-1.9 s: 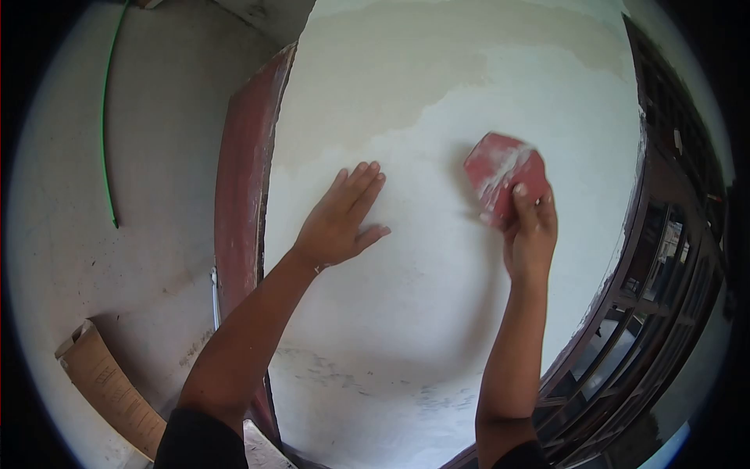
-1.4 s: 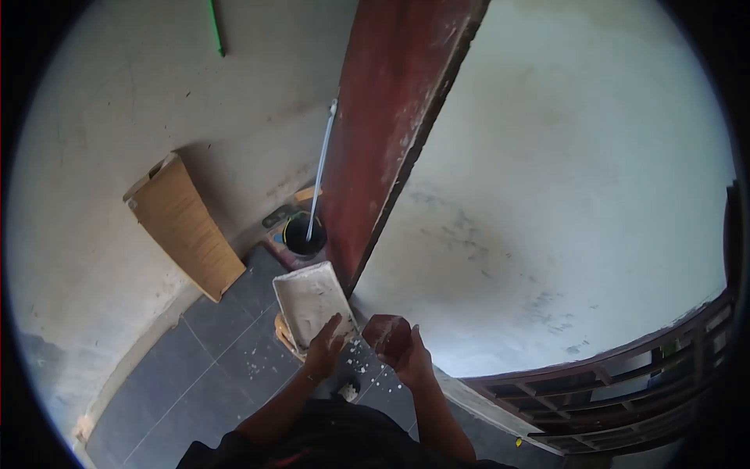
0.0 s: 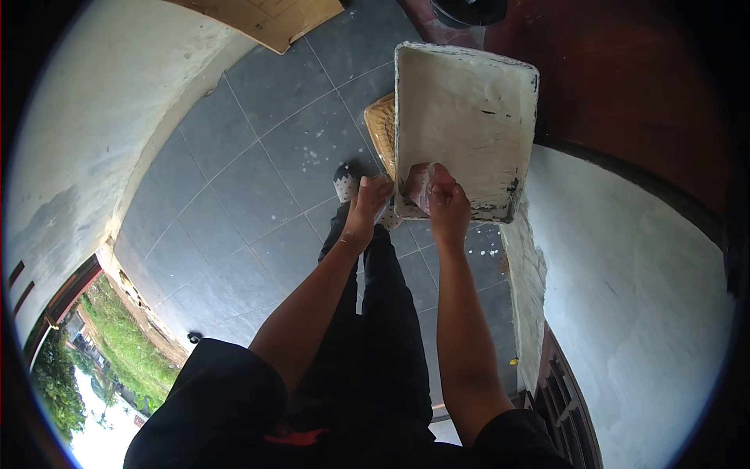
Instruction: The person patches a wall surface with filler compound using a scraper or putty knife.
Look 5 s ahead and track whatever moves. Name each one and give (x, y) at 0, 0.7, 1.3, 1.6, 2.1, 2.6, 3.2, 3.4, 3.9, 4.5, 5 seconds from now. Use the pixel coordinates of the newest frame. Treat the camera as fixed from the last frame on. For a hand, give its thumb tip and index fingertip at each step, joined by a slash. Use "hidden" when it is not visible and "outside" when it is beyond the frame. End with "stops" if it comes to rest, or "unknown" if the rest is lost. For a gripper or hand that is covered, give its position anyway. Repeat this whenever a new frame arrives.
red plastic putty scraper: (427, 185) (430, 174) (426, 179) (426, 181) (441, 187) (539, 238) hidden hidden hidden hidden hidden
left hand: (360, 175)/(385, 177) (357, 171)/(388, 178) (360, 171)/(388, 178) (358, 170)/(388, 178) (351, 175)/(377, 182) (339, 216)/(376, 202) unknown
right hand: (435, 187)/(442, 188) (438, 173)/(437, 169) (434, 177)/(435, 173) (433, 178)/(431, 171) (456, 192)/(449, 177) (594, 247)/(561, 208) unknown

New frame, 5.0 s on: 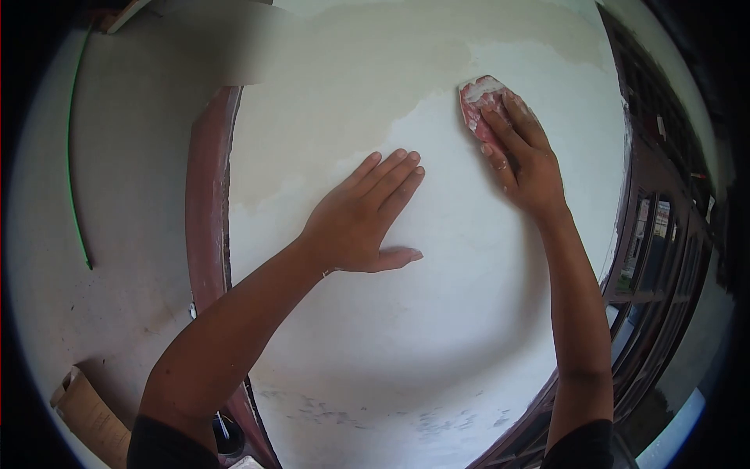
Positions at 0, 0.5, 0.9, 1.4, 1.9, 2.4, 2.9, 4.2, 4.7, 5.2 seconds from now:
red plastic putty scraper: (483, 108) (483, 100) (451, 77) (465, 72) (481, 76) (474, 76) (507, 58) (503, 65) (466, 62) (474, 133)
right hand: (485, 145)/(487, 108) (484, 134)/(487, 101) (454, 110)/(455, 78) (467, 103)/(471, 72) (481, 105)/(488, 74) (475, 105)/(481, 72) (524, 51)/(519, 56) (511, 62)/(517, 70) (494, 93)/(487, 64) (509, 157)/(502, 130)

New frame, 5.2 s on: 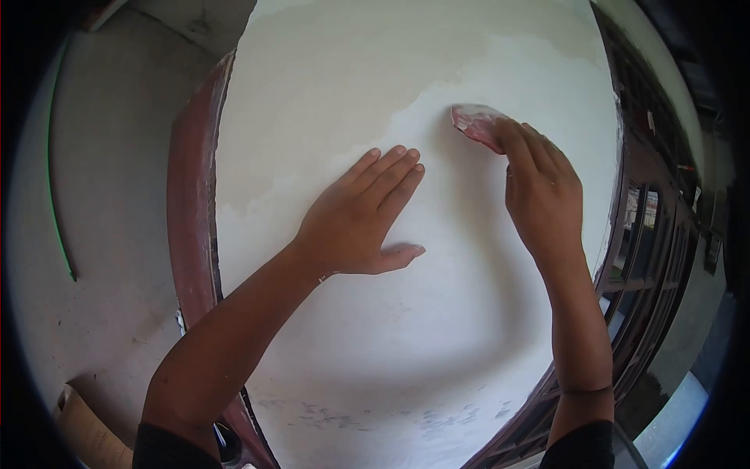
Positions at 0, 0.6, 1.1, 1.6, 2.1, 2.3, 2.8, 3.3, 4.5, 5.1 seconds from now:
red plastic putty scraper: (480, 127) (520, 53) (514, 57) (511, 48) (472, 54) (507, 60) (502, 53) (476, 46) (432, 54) (506, 52)
right hand: (516, 152)/(510, 124) (528, 54)/(530, 62) (527, 52)/(527, 59) (525, 45)/(522, 50) (498, 51)/(498, 53) (517, 56)/(517, 60) (520, 52)/(514, 58) (501, 42)/(502, 50) (459, 47)/(461, 55) (518, 46)/(519, 56)

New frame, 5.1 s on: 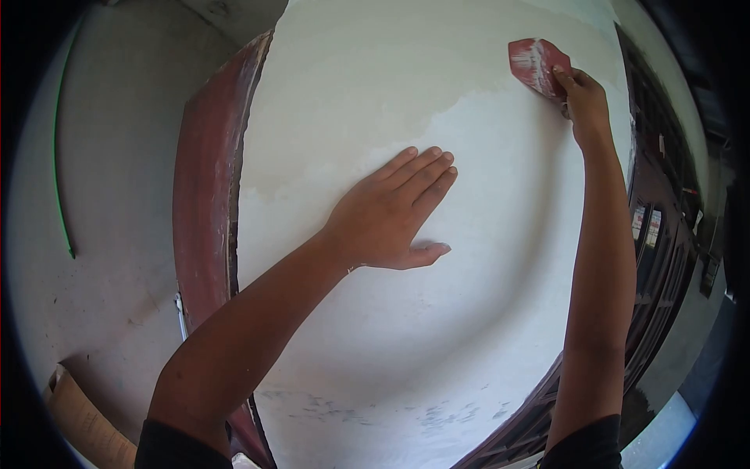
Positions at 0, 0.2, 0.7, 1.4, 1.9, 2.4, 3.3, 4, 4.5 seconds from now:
red plastic putty scraper: (538, 67) (527, 68) (538, 62) (532, 220) outside outside outside outside outside
left hand: (441, 241)/(451, 174) (441, 241)/(452, 173) (440, 241)/(452, 174) (420, 324)/(413, 251) outside outside outside outside outside
right hand: (550, 64)/(549, 73) (551, 65)/(548, 75) (550, 61)/(545, 70) (542, 245)/(536, 222) outside outside outside outside outside

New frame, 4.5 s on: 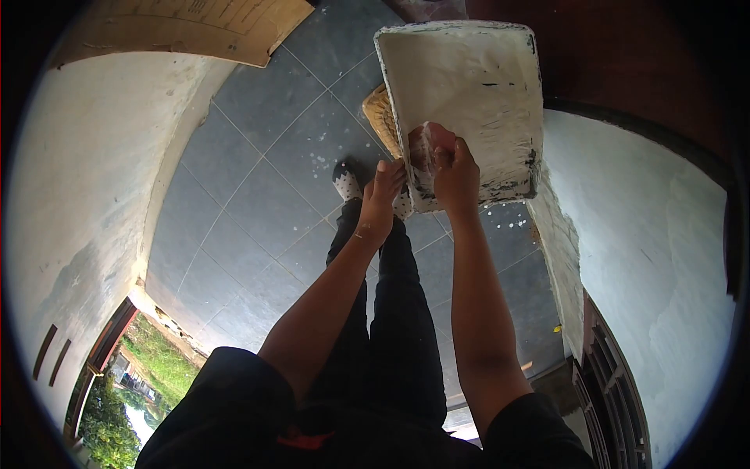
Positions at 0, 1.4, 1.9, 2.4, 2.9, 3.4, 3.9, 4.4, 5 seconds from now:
red plastic putty scraper: (430, 147) (438, 182) (438, 171) (436, 151) (462, 166) (617, 278) hidden hidden hidden
right hand: (441, 147)/(446, 143) (450, 178)/(451, 176) (450, 165)/(445, 162) (447, 147)/(443, 142) (479, 173)/(472, 151) (659, 297)/(638, 245) unknown

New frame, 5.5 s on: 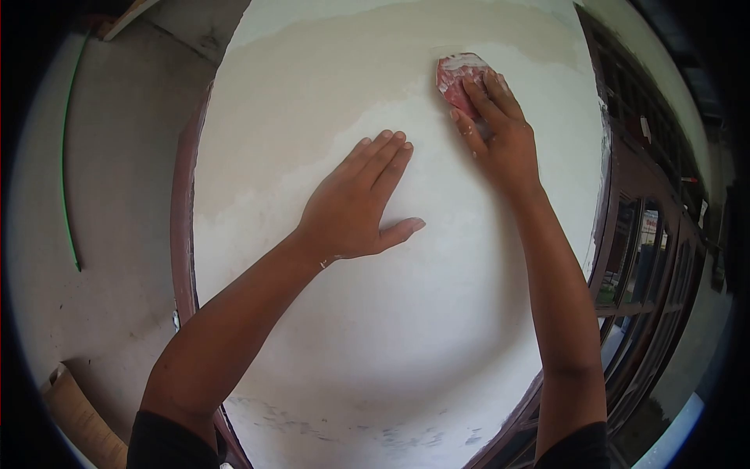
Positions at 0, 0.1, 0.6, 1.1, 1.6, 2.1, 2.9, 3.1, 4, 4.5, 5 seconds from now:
red plastic putty scraper: (462, 84) (455, 69) (457, 71) (460, 89) (472, 79) (456, 59) (460, 70) (464, 91) (469, 95) (473, 81) (472, 70)
right hand: (455, 112)/(468, 81) (450, 99)/(462, 69) (454, 101)/(463, 72) (458, 115)/(466, 82) (469, 107)/(477, 75) (458, 86)/(465, 57) (459, 102)/(466, 70) (469, 126)/(474, 91) (469, 121)/(474, 86) (472, 112)/(480, 76) (474, 102)/(482, 68)

